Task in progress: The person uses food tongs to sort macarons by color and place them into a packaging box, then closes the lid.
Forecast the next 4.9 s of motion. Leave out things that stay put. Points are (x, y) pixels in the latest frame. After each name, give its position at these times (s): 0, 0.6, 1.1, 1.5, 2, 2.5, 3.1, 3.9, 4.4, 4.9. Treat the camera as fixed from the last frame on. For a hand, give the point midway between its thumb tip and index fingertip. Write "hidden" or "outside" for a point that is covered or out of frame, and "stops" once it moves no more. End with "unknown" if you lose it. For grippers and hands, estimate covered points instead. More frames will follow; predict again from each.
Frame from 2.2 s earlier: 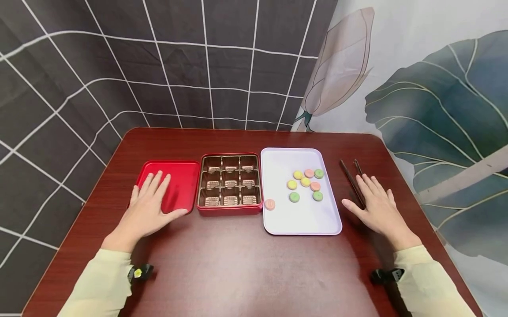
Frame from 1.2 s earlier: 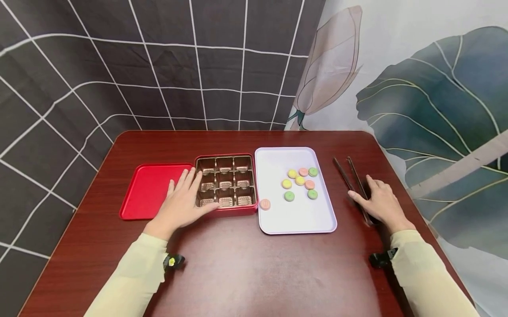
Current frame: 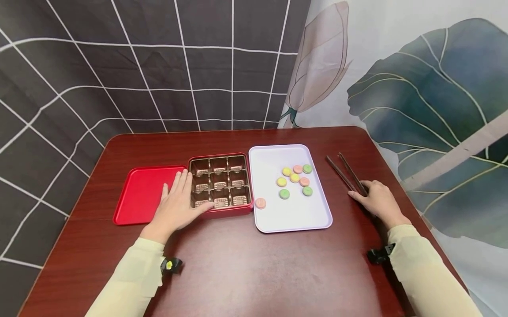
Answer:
metal food tongs: (352, 180) (356, 183) (354, 181) (357, 177) (356, 170) (347, 165) (330, 170) (313, 186) (309, 194) (307, 202)
right hand: (359, 189) (370, 200) (373, 195) (375, 190) (373, 185) (365, 180) (349, 183) (336, 196) (331, 203) (328, 209)

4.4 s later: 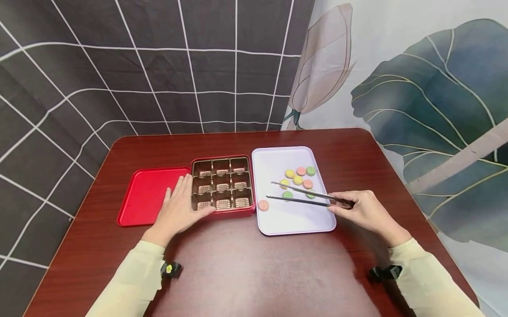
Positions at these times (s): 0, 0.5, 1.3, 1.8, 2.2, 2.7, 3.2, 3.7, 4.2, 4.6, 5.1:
metal food tongs: (311, 196) (309, 205) (305, 208) (304, 207) (305, 208) (306, 206) (308, 196) (308, 186) (297, 174) (286, 168) (275, 165)
pink macaron: (264, 205) (264, 205) (264, 205) (264, 205) (264, 205) (266, 202) (267, 192) (267, 182) (256, 171) (248, 166) (240, 167)
right hand: (334, 206) (331, 212) (325, 214) (325, 213) (325, 213) (328, 211) (330, 203) (330, 193) (319, 179) (307, 172) (296, 169)

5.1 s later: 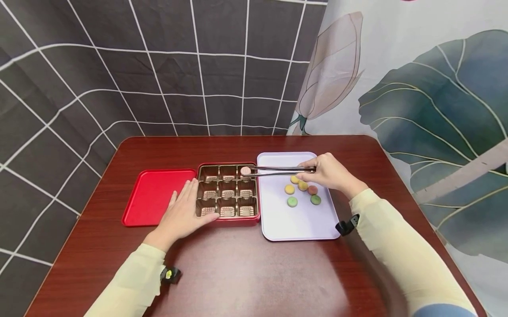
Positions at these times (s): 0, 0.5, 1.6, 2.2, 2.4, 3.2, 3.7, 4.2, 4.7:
metal food tongs: (281, 170) (278, 166) (271, 162) (271, 163) (273, 162) (305, 166) (330, 173) (346, 178) (349, 179)
right hand: (302, 175) (296, 168) (284, 163) (284, 163) (288, 162) (326, 170) (351, 180) (368, 185) (371, 187)

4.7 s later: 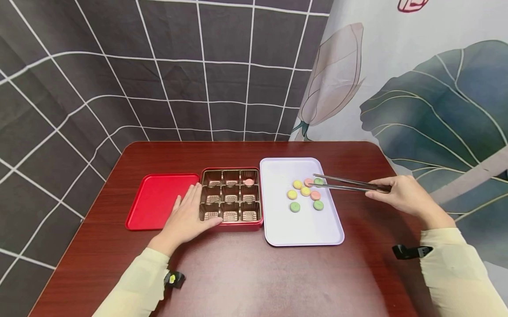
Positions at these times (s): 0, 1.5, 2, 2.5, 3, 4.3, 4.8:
metal food tongs: (351, 184) (345, 186) (345, 185) (345, 186) (345, 186) (330, 177) (312, 175)
pink macaron: (309, 182) (309, 182) (308, 182) (309, 182) (308, 183) (290, 173) (271, 174)
right hand: (374, 192) (365, 193) (365, 193) (364, 194) (364, 194) (350, 184) (331, 181)

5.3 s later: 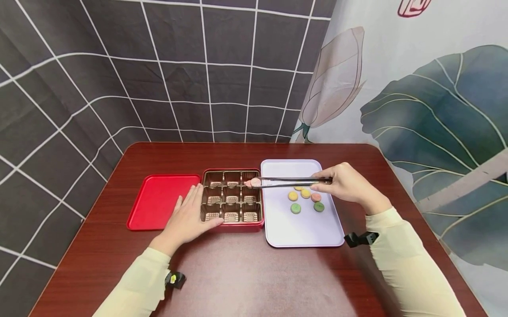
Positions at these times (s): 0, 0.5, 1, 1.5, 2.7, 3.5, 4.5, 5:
metal food tongs: (295, 181) (289, 186) (286, 189) (283, 187) (275, 185) (277, 185) (289, 187) (295, 193)
pink macaron: (256, 182) (251, 189) (250, 194) (248, 194) (248, 197) stops
right hand: (316, 186) (310, 191) (306, 194) (300, 191) (293, 187) (296, 187) (311, 188) (319, 196)

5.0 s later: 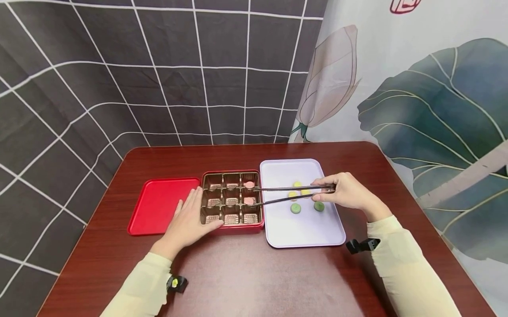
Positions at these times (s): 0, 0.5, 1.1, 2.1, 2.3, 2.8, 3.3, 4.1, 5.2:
metal food tongs: (294, 193) (295, 194) (322, 193) (364, 205) (363, 205) (360, 204) (360, 204) (356, 200) (314, 199)
pink macaron: (315, 197) (315, 197) (315, 197) (315, 197) (315, 197) (316, 194) (317, 195) (311, 190) (268, 196)
right hand: (317, 195) (319, 198) (348, 200) (389, 214) (388, 214) (386, 212) (383, 213) (381, 210) (340, 205)

